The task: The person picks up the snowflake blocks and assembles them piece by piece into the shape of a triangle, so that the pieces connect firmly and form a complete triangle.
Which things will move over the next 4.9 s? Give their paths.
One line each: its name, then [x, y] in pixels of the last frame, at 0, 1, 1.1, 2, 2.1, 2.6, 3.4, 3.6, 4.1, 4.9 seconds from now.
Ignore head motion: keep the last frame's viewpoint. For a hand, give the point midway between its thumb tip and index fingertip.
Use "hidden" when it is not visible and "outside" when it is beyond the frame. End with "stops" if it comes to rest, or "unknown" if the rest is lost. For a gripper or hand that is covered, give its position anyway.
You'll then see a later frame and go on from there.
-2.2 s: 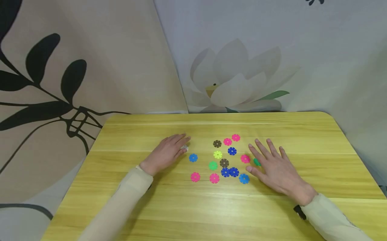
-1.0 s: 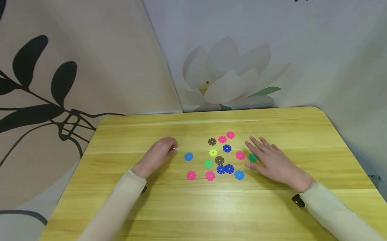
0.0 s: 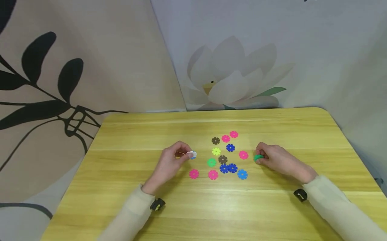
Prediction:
white snowflake block: [192, 155] [205, 158] [205, 158] [210, 160] [210, 160] [213, 162] [214, 160] [213, 161] [209, 160] [205, 160]
teal green snowflake block: [258, 158] [229, 160] [227, 161] [219, 158] [219, 158] [219, 159] [219, 159] [218, 159] [215, 162] [211, 160]
left hand: [188, 154] [201, 159] [201, 159] [205, 161] [206, 161] [207, 164] [209, 162] [208, 161] [214, 163] [210, 161]
right hand: [253, 158] [226, 163] [223, 162] [215, 162] [214, 162] [214, 164] [216, 160] [214, 161] [213, 161] [228, 163]

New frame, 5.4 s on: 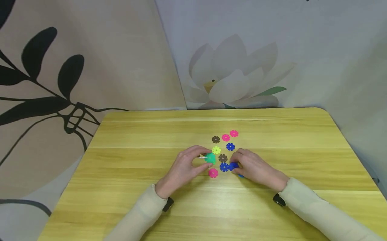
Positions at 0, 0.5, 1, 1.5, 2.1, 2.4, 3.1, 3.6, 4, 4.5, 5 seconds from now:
dark blue snowflake block: [233, 166] [229, 160] [225, 159] [223, 159] [220, 157] [219, 156] [217, 155] [216, 154] [217, 155] [218, 157] [219, 158]
light blue snowflake block: [242, 175] [242, 175] [242, 175] [242, 175] [242, 175] [242, 175] [242, 175] [243, 172] [236, 163] [232, 159] [227, 161]
right hand: [228, 168] [225, 162] [221, 160] [219, 161] [216, 161] [222, 159] [237, 174] [236, 172] [232, 163] [227, 160] [222, 161]

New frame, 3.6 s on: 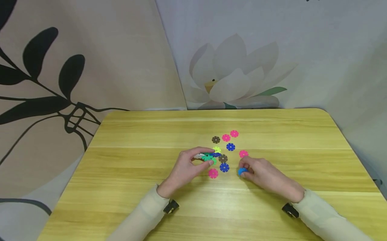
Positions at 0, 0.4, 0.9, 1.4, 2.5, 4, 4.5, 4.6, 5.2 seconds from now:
dark blue snowflake block: [216, 155] [217, 155] [217, 157] [218, 158] [219, 164] [211, 157] stops
light blue snowflake block: [243, 172] [236, 163] [231, 160] [227, 161] [224, 164] [217, 156] [219, 157] stops
left hand: [210, 158] [212, 159] [212, 161] [213, 162] [211, 166] [208, 155] [210, 158] stops
right hand: [236, 172] [231, 163] [227, 161] [222, 161] [220, 164] [243, 153] [239, 154] [240, 154] [239, 158]

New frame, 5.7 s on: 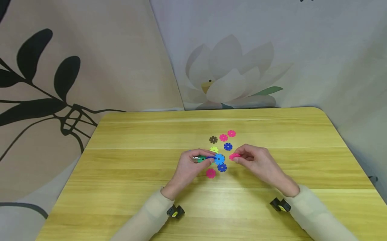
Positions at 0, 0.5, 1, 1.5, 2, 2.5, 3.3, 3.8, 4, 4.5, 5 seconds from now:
white snowflake block: [196, 158] [196, 158] [197, 159] [196, 158] [196, 161] [207, 138] [208, 132] [206, 133] stops
teal green snowflake block: [202, 159] [202, 159] [201, 161] [205, 164] [203, 163] [212, 145] [210, 139] [208, 140] stops
dark blue snowflake block: [211, 157] [211, 157] [211, 158] [211, 162] [211, 163] [216, 152] [212, 147] [209, 147] stops
light blue snowflake block: [220, 159] [220, 159] [220, 159] [219, 164] [219, 166] [220, 159] [214, 155] [210, 156] stops
pink snowflake block: [235, 157] [230, 158] [227, 159] [226, 165] [226, 167] [224, 165] [215, 162] [210, 162] stops
left hand: [211, 159] [211, 159] [211, 161] [208, 156] [202, 145] [199, 149] [208, 158] [204, 159] stops
right hand: [230, 159] [225, 161] [223, 162] [222, 161] [221, 167] [222, 165] [218, 159] [228, 148] [225, 147] [224, 147] [229, 151]

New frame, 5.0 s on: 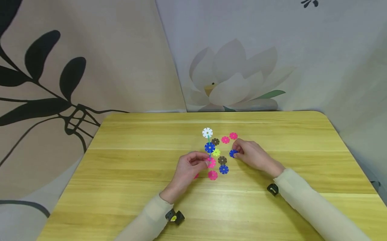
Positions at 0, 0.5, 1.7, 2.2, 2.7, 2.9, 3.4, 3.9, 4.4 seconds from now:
dark blue snowflake block: [233, 153] [235, 156] [224, 163] [223, 165] [214, 161] [214, 161] [213, 161] [216, 161] [217, 162]
right hand: [230, 153] [232, 157] [221, 165] [219, 167] [219, 167] [218, 170] [219, 171] [223, 171] [224, 168]

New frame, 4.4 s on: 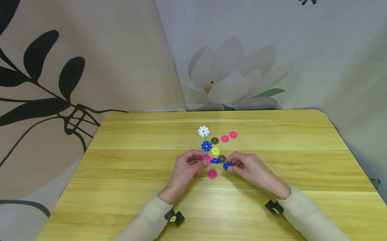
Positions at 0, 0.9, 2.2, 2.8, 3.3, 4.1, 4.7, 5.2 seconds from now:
white snowflake block: [204, 131] [205, 133] [207, 134] [200, 134] [194, 133] [193, 132] [197, 132] [198, 130]
teal green snowflake block: [205, 138] [206, 140] [209, 140] [201, 141] [196, 140] [194, 139] [198, 139] [199, 138]
dark blue snowflake block: [206, 146] [208, 148] [209, 149] [202, 149] [196, 148] [195, 147] [199, 147] [201, 146]
light blue snowflake block: [207, 154] [208, 156] [209, 157] [202, 157] [197, 156] [196, 155] [199, 155] [201, 154]
pink snowflake block: [207, 161] [208, 161] [209, 162] [202, 162] [197, 161] [196, 161] [199, 161] [201, 160]
dark blue snowflake block: [216, 161] [217, 162] [217, 164] [210, 163] [205, 162] [204, 161] [207, 161] [210, 161]
dark blue snowflake block: [228, 165] [226, 162] [224, 164] [217, 163] [212, 162] [211, 161] [215, 163] [217, 161]
brown snowflake block: [222, 159] [222, 159] [222, 159] [222, 159] [222, 159] [223, 160] [228, 162] [231, 162]
right hand: [223, 167] [223, 165] [219, 164] [218, 158] [220, 157] [219, 161] [225, 161] [228, 161]

